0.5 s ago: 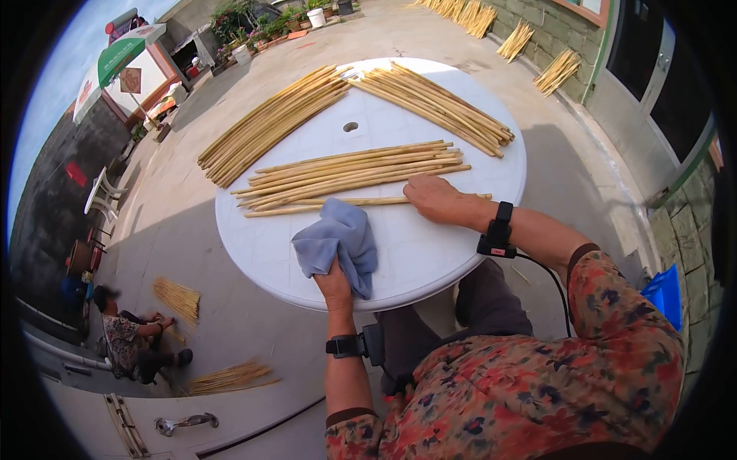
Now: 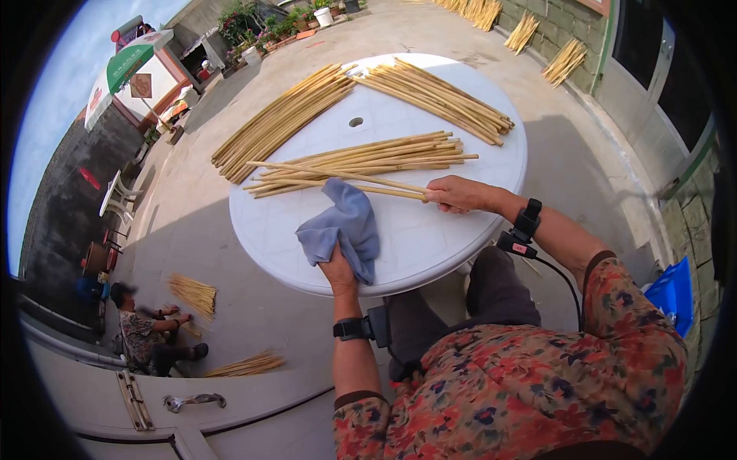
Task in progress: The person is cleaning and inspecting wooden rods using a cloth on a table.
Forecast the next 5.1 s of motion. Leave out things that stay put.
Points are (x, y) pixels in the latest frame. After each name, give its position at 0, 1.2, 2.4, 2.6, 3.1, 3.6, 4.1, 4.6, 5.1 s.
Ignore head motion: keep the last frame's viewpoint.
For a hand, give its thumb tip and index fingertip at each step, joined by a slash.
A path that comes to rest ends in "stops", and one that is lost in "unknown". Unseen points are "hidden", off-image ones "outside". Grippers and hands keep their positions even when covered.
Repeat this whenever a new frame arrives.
blue cloth: (341, 228) (368, 218) (355, 227) (364, 237) (363, 240) (362, 238) (377, 241) (358, 223) (332, 232)
pair of wooden rods: (349, 182) (344, 227) (424, 193) (397, 201) (398, 227) (389, 229) (372, 230) (367, 222) (513, 202)
left hand: (334, 232)/(327, 223) (347, 218)/(351, 210) (318, 230)/(338, 211) (328, 236)/(343, 221) (325, 250)/(342, 230) (341, 247)/(352, 230) (377, 227)/(377, 221) (353, 197)/(368, 186) (313, 237)/(324, 219)
right hand: (428, 195)/(431, 200) (414, 266)/(424, 259) (515, 258)/(508, 263) (479, 248)/(469, 252) (446, 251)/(440, 259) (433, 247)/(426, 257) (419, 251)/(414, 253) (463, 267)/(458, 260) (569, 282)/(566, 292)

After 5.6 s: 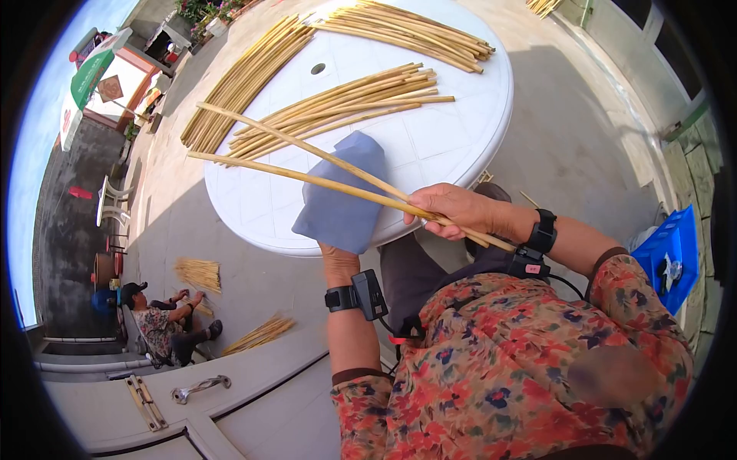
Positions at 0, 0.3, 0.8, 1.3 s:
blue cloth: (343, 195) (351, 192) (352, 173) (351, 169)
pair of wooden rods: (351, 181) (344, 196) (371, 200) (443, 220)
left hand: (316, 202)/(327, 184) (358, 178)/(352, 161) (368, 158)/(375, 154) (375, 147)/(375, 143)
right hand: (416, 192)/(416, 219) (391, 208)/(396, 232) (449, 215)/(453, 239) (544, 240)/(546, 266)

